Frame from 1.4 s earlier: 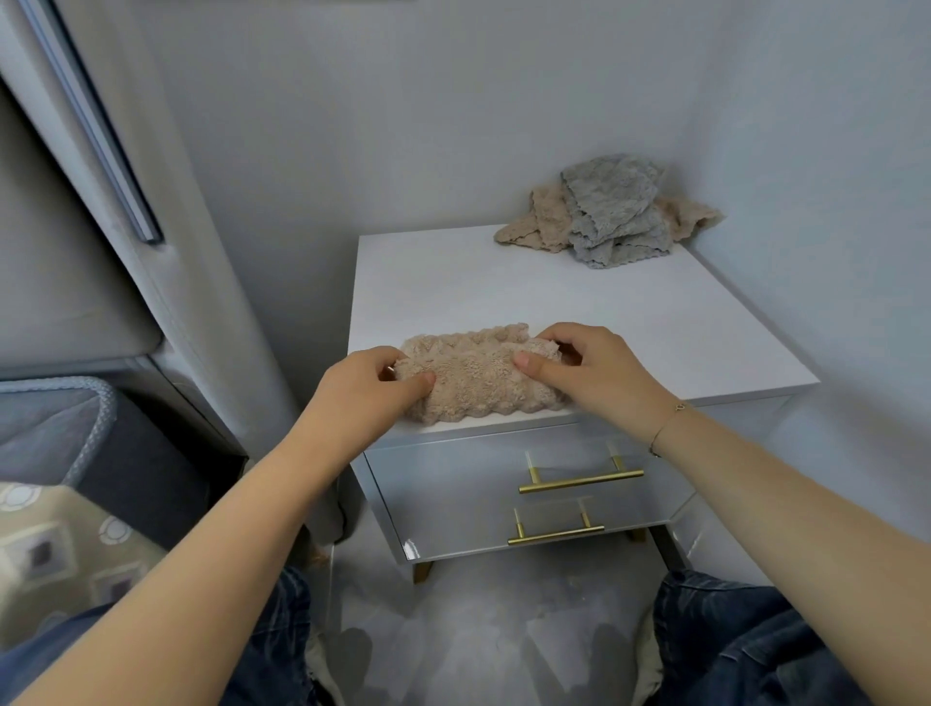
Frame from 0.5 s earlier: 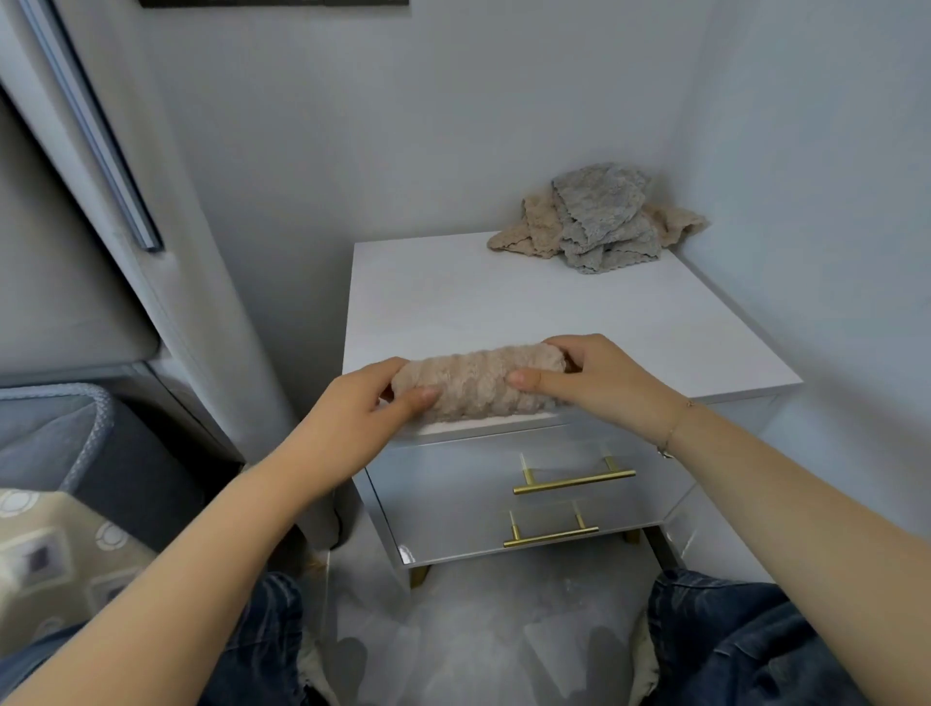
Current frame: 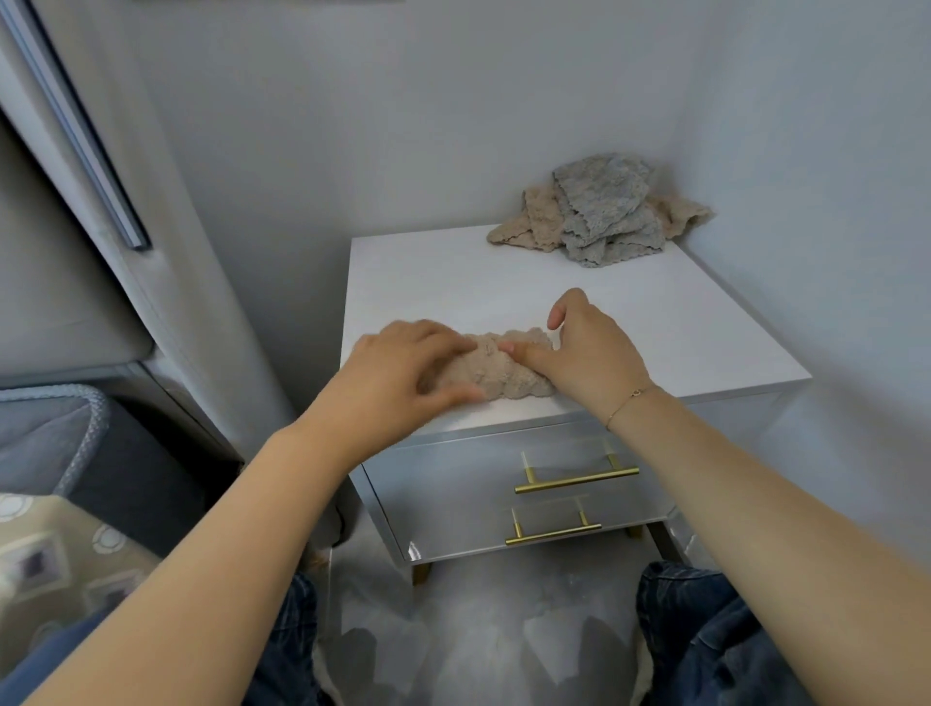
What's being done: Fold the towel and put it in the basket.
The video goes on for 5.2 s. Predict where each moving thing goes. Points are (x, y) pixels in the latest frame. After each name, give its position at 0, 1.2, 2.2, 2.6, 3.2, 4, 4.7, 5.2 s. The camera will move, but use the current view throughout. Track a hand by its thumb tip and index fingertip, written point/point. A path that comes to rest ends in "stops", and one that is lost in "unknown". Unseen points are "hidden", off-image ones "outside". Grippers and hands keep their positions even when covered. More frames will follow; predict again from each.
beige towel: (487, 367) outside outside outside outside outside outside outside
left hand: (481, 386)/(476, 340) outside outside outside outside outside outside outside
right hand: (503, 337)/(550, 327) outside outside outside outside outside outside outside

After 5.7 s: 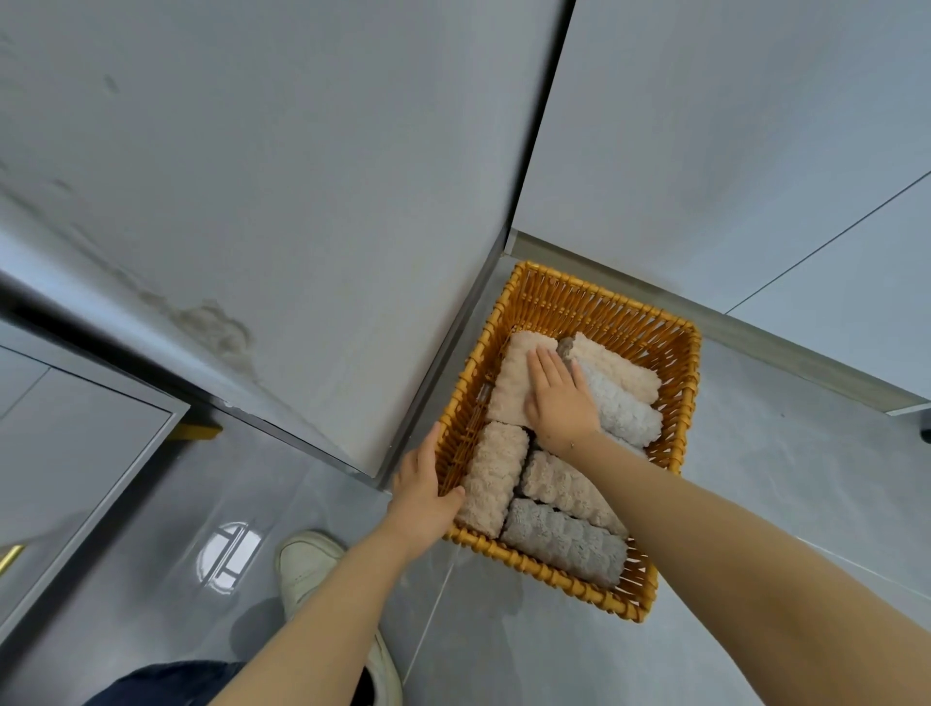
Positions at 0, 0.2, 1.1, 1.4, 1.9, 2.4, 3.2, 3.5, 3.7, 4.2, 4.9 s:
beige towel: (519, 377) (511, 375) (529, 354) (537, 364) (495, 327) (499, 342) (526, 367) (528, 378) (531, 378) (557, 377) (557, 377)
left hand: (464, 482)/(436, 413) (460, 471)/(439, 412) (469, 405)/(474, 373) (541, 368)/(520, 356) (495, 327)/(485, 319) (502, 342)/(490, 332) (516, 368)/(504, 330) (525, 379)/(513, 347) (532, 379)/(514, 347) (551, 369)/(552, 348) unknown
right hand: (530, 390)/(534, 347) (547, 393)/(553, 353) (524, 368)/(528, 360) (539, 384)/(532, 369) (519, 372)/(544, 382) (517, 383)/(524, 377) (604, 425)/(590, 379) (606, 453)/(587, 409) (601, 437)/(586, 406) (610, 416)/(594, 397) outside

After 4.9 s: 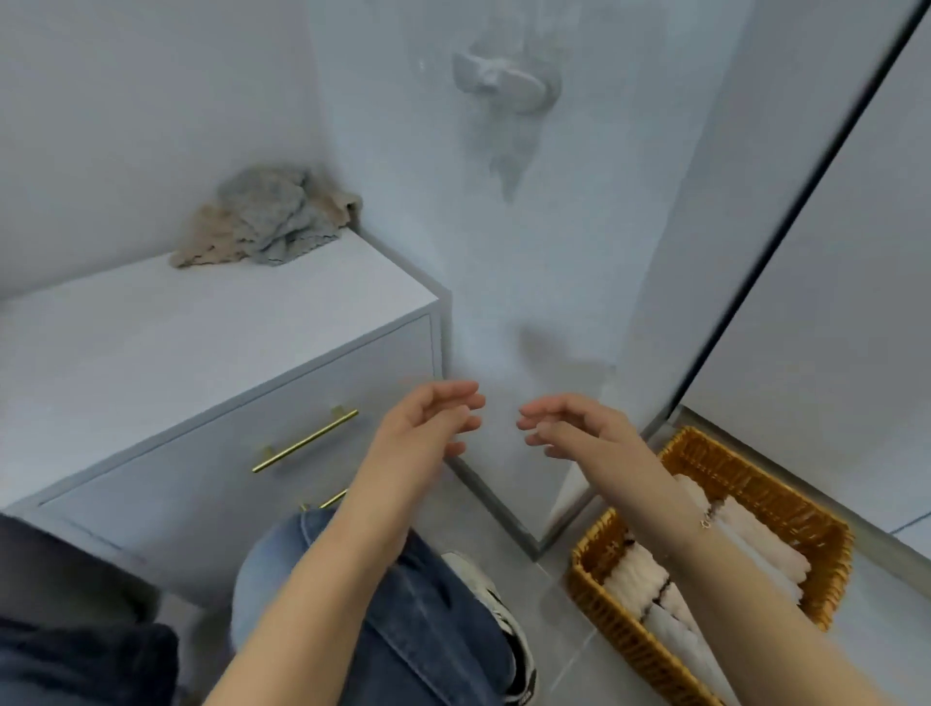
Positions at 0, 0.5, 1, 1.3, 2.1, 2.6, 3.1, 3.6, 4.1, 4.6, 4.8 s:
gray towel: (276, 213) (276, 213) (259, 217) (258, 217) (181, 306) (190, 331) (189, 322) (203, 298) (141, 222) (171, 368) (155, 354)
left hand: (460, 407)/(479, 387) (167, 352)/(184, 325) (235, 204)/(206, 206) (217, 203)/(222, 203) (92, 332)/(81, 301) (98, 374)/(115, 385) (132, 372)/(116, 368) outside outside (28, 430)/(29, 415) (20, 446)/(1, 439)
right hand: (538, 420)/(517, 411) (246, 299)/(225, 293) (288, 247)/(271, 242) (288, 237)/(272, 226) (214, 304)/(214, 298) (229, 338)/(185, 303) (170, 362)/(183, 351) (246, 227)/(224, 221) (210, 228)/(191, 186) (245, 379)/(225, 373) (206, 325)/(254, 353)

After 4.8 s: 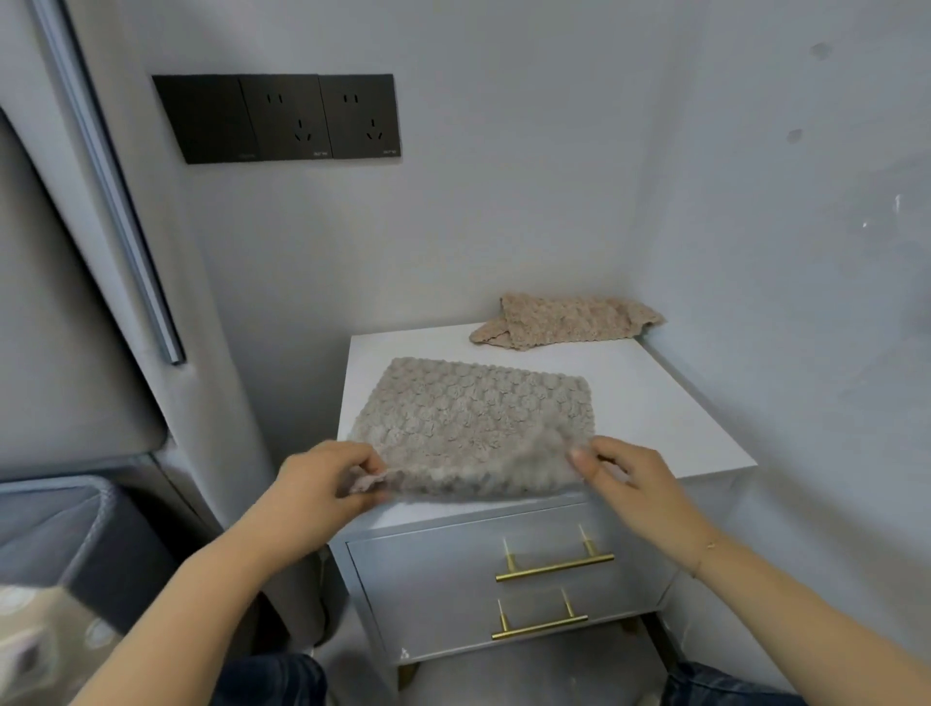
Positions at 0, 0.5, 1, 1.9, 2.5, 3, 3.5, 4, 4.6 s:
gray towel: (474, 429) (521, 423) (509, 423) (458, 411) (452, 428) (453, 427) (451, 423) (457, 440) (455, 433)
left hand: (388, 492)/(384, 484) (433, 389)/(428, 381) (436, 380)/(412, 384) (414, 400)/(430, 387) (437, 526)/(435, 510) (421, 477)/(410, 492) (413, 494)/(428, 488) (435, 497)/(430, 488) (424, 478)/(441, 464)
right hand: (568, 448)/(588, 484) (638, 382)/(639, 408) (615, 392)/(628, 410) (535, 443)/(519, 442) (516, 519)/(499, 478) (502, 467)/(533, 496) (507, 486)/(486, 473) (503, 487)/(499, 478) (505, 496)/(486, 472)

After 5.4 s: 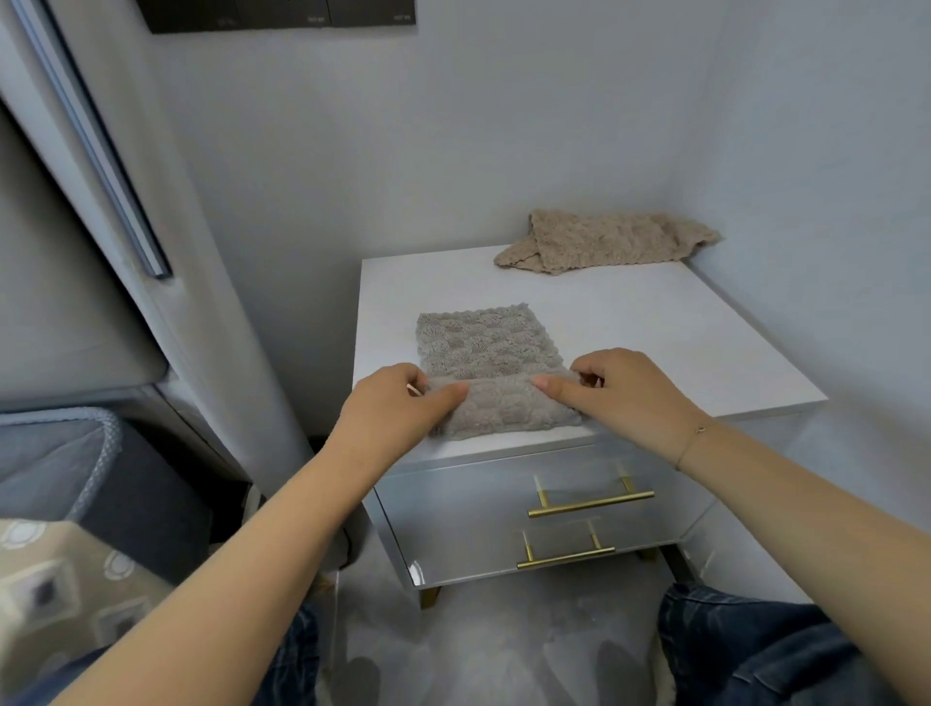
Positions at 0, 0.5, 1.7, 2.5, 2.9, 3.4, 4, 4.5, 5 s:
gray towel: (492, 374) (498, 390) (487, 376) (487, 369) (550, 352) outside outside outside outside
left hand: (463, 379)/(423, 403) (479, 464)/(494, 400) (476, 407)/(465, 358) (474, 369)/(451, 379) (499, 344)/(494, 335) outside outside outside outside
right hand: (535, 378)/(598, 400) (539, 448)/(525, 381) (512, 383)/(503, 356) (518, 334)/(517, 309) (602, 332)/(589, 324) outside outside outside outside

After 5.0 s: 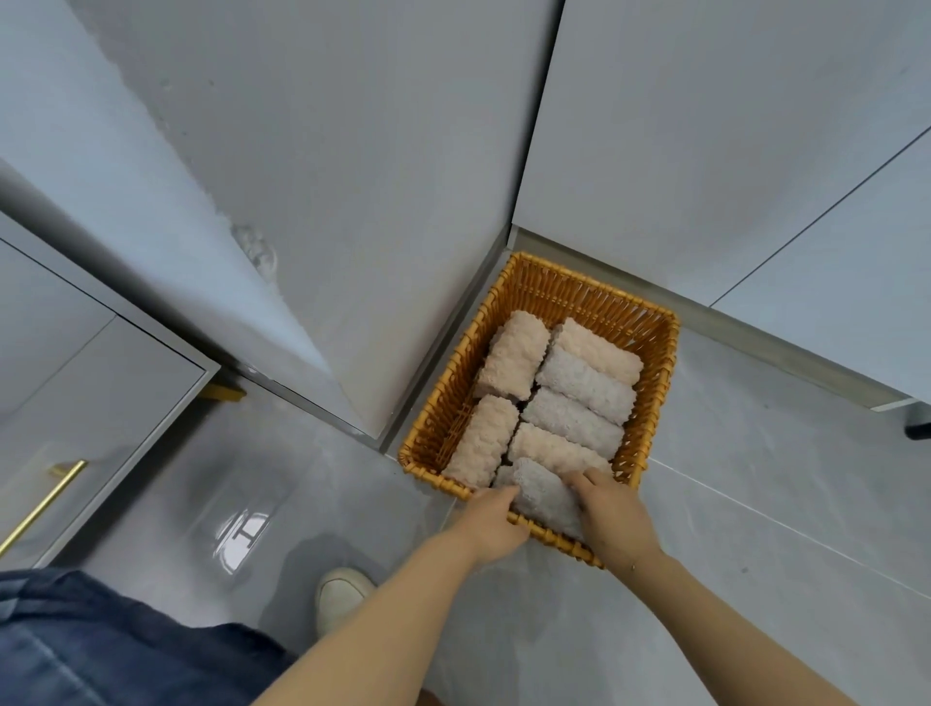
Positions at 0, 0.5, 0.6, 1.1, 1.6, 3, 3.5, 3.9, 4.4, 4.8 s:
left hand: (525, 518)/(520, 482) (477, 453)/(487, 428) (447, 438)/(457, 406) (42, 505)/(43, 465) unknown
right hand: (581, 501)/(559, 470) (571, 456)/(551, 462) (543, 444)/(527, 453) (306, 468)/(270, 478) unknown

